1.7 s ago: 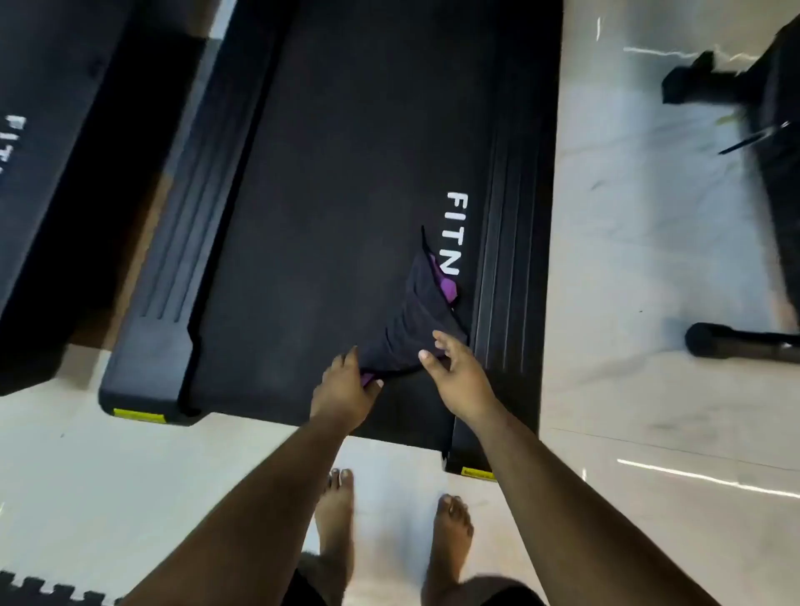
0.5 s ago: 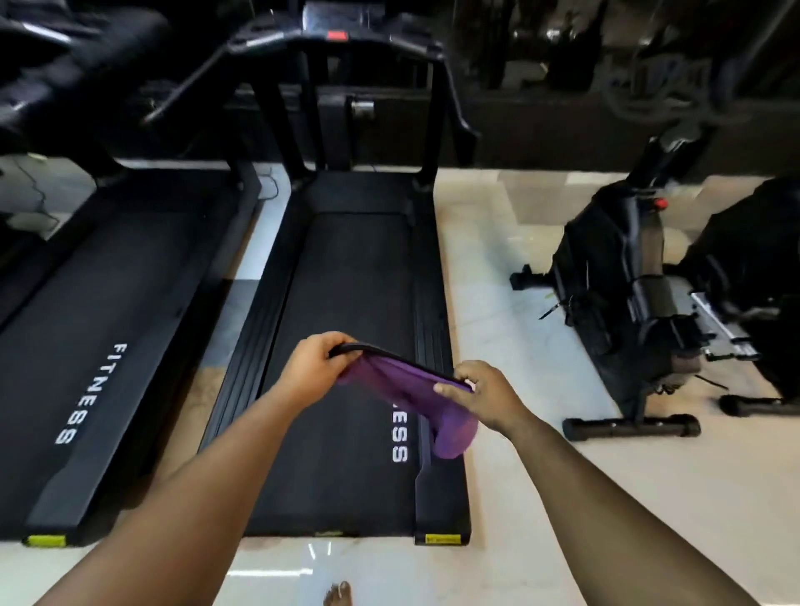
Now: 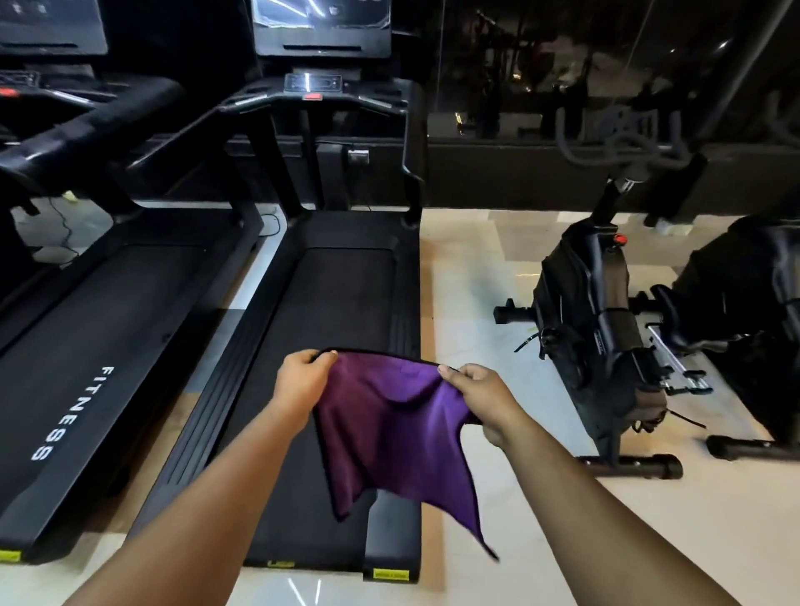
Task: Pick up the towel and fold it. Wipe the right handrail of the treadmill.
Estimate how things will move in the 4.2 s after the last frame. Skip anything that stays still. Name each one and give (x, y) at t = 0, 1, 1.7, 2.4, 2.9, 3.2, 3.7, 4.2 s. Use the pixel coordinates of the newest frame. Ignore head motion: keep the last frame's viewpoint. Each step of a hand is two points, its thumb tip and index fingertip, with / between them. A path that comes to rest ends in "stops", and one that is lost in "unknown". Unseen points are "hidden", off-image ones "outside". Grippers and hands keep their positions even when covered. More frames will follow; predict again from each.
dark grey and purple towel: (398, 431) (445, 344) (497, 235) (479, 219) (463, 187) (467, 189) (426, 160) (423, 159)
left hand: (334, 352)/(335, 367) (435, 284)/(448, 280) (461, 206)/(461, 196) (466, 217)/(439, 194) (444, 185)/(445, 178) (451, 177)/(442, 182) (415, 162)/(400, 163) (416, 138)/(398, 135)
right hand: (438, 369)/(453, 384) (469, 309)/(466, 293) (520, 182)/(531, 162) (498, 201)/(503, 196) (474, 173)/(475, 175) (470, 179)/(465, 172) (423, 148)/(419, 148) (415, 161)/(414, 148)

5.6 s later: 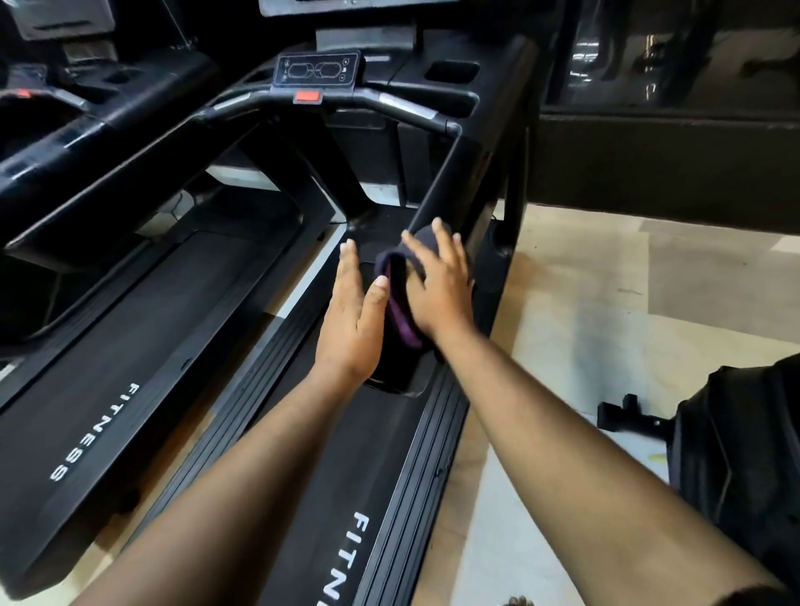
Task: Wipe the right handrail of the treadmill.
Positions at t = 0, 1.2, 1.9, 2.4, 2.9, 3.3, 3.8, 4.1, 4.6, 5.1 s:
dark grey and purple towel: (412, 277) (427, 252) (436, 216) (442, 285) (431, 278) (425, 258) (449, 219) (454, 162) (461, 167) (468, 226)
left hand: (379, 278)/(350, 242) (445, 291)/(387, 246) (447, 299)/(390, 242) (444, 296)/(390, 243) (441, 287)/(381, 237) (437, 283)/(364, 222) (467, 227)/(404, 175) (472, 233)/(418, 182) stops
right hand: (404, 261)/(403, 233) (410, 258)/(402, 223) (425, 212)/(447, 180) (437, 288)/(468, 273) (421, 289)/(453, 255) (406, 282)/(417, 235) (437, 250)/(427, 202) (443, 158)/(453, 130) (463, 170)/(480, 149) (468, 227)/(490, 218)

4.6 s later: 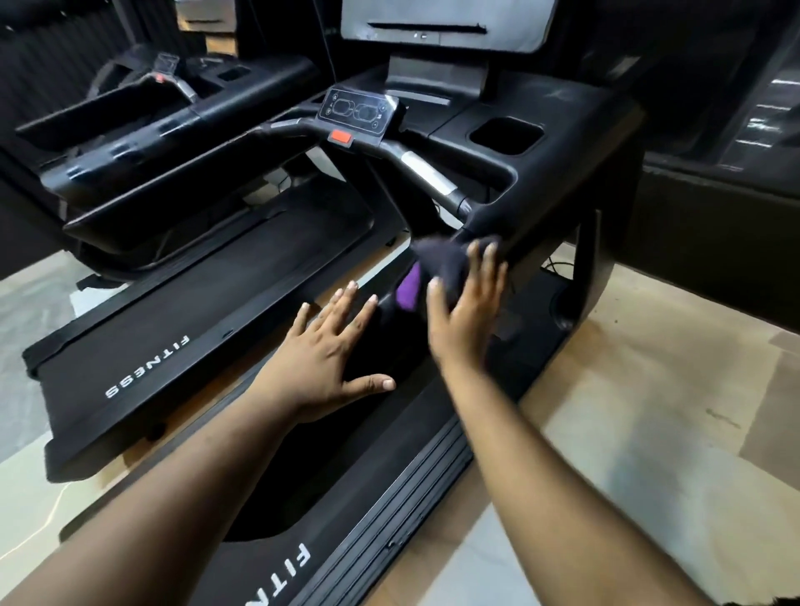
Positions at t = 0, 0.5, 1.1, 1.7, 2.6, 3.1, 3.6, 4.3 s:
dark grey and purple towel: (440, 271) (417, 349) (404, 314) (488, 211) (534, 184) (547, 218) (540, 176) (562, 154)
left hand: (393, 380)/(371, 292) (392, 378)/(370, 292) (384, 373)/(361, 289) (473, 288)/(436, 227) (489, 281)/(454, 215) (491, 278)/(457, 213) (539, 230)/(492, 178) (549, 206)/(495, 160)
right hand: (436, 280)/(476, 253) (404, 358)/(458, 341) (402, 317)/(429, 269) (488, 208)/(510, 178) (525, 186)/(554, 158) (548, 215)/(575, 230) (530, 183)/(546, 150) (559, 155)/(552, 118)

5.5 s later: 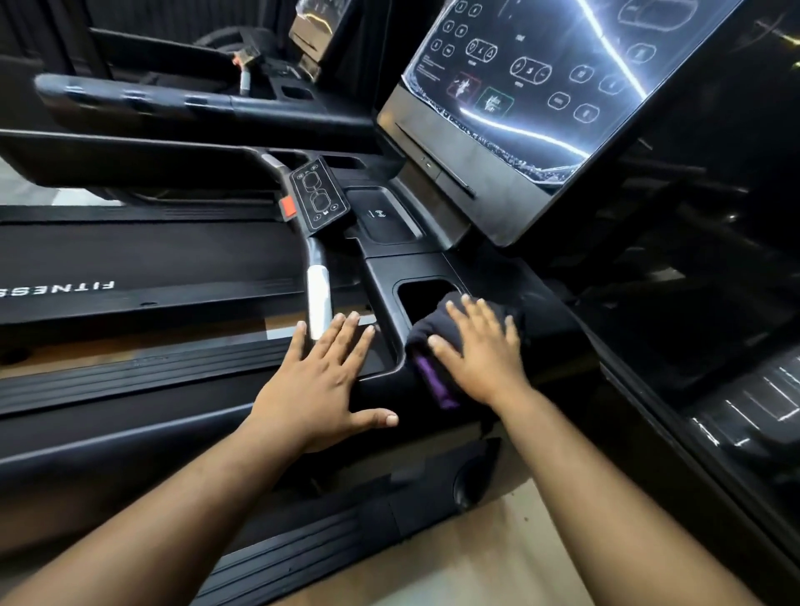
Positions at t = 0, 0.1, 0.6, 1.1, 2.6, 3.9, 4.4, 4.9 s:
dark grey and purple towel: (452, 344) (450, 353) (457, 328) (490, 339) (430, 365) (366, 384) (351, 415) (248, 453)
left hand: (398, 412)/(369, 320) (398, 414)/(369, 322) (396, 414)/(365, 323) (398, 410)/(366, 321) (418, 419)/(388, 319) (201, 512)/(178, 396) (173, 538)/(175, 411) (34, 601)/(91, 448)
right hand: (435, 339)/(452, 301) (434, 371)/(453, 317) (450, 328)/(475, 289) (482, 339)/(515, 305) (406, 377)/(420, 317) (338, 402)/(368, 352) (303, 431)/(360, 390) (202, 465)/(272, 416)

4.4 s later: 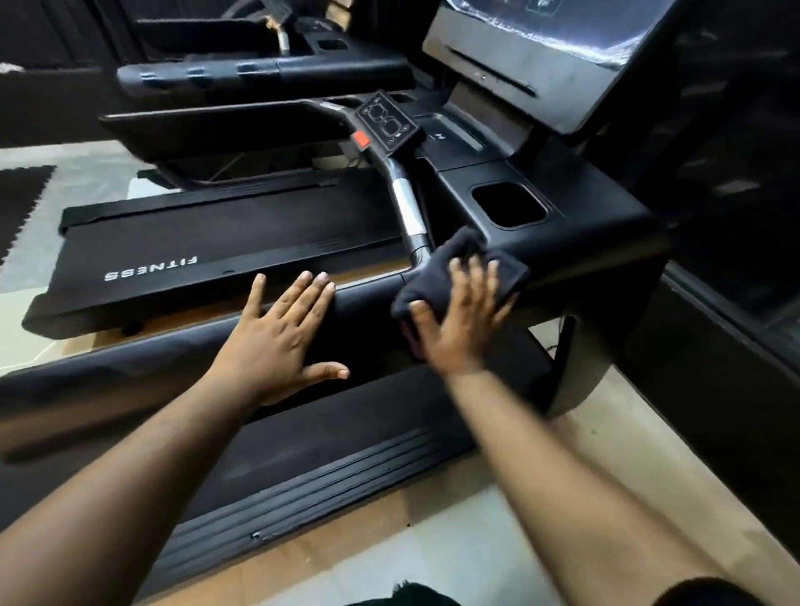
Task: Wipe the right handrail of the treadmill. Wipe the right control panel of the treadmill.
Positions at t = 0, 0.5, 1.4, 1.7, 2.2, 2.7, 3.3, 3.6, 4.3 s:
dark grey and purple towel: (455, 285) (384, 314) (305, 311) (311, 310) (161, 342) (172, 344) (257, 354) (72, 446) outside
left hand: (347, 366)/(324, 289) (272, 400)/(277, 314) (184, 411)/(195, 321) (73, 436)/(103, 336) outside/(16, 313) (6, 405)/(79, 300) (5, 400)/(71, 304) outside/(70, 308) outside
right hand: (421, 297)/(458, 269) (353, 323)/(396, 286) (258, 328)/(297, 286) (283, 307)/(319, 277) (116, 331)/(183, 296) (143, 339)/(202, 305) (225, 364)/(303, 358) (31, 443)/(131, 438) outside

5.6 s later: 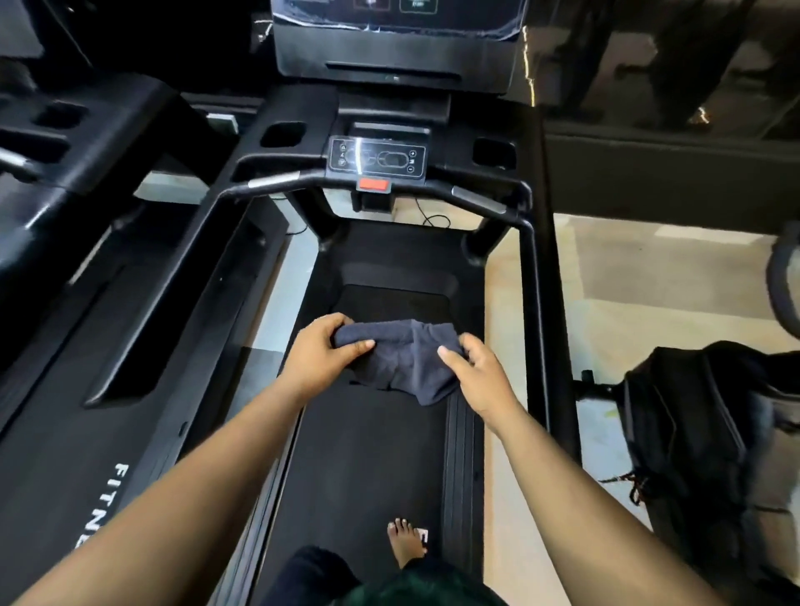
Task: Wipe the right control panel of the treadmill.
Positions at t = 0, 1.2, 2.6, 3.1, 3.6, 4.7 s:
dark grey and purple towel: (400, 356) (539, 414) (542, 366) (549, 354) (535, 309) (529, 261)
left hand: (372, 343)/(356, 344) (507, 377)/(499, 369) (495, 294)/(532, 266) (494, 280)/(535, 257) (489, 254)/(531, 235) (487, 233)/(520, 212)
right hand: (439, 348)/(439, 350) (570, 404)/(609, 402) (523, 391)/(529, 351) (514, 379)/(524, 341) (523, 322)/(526, 288) (523, 279)/(524, 246)

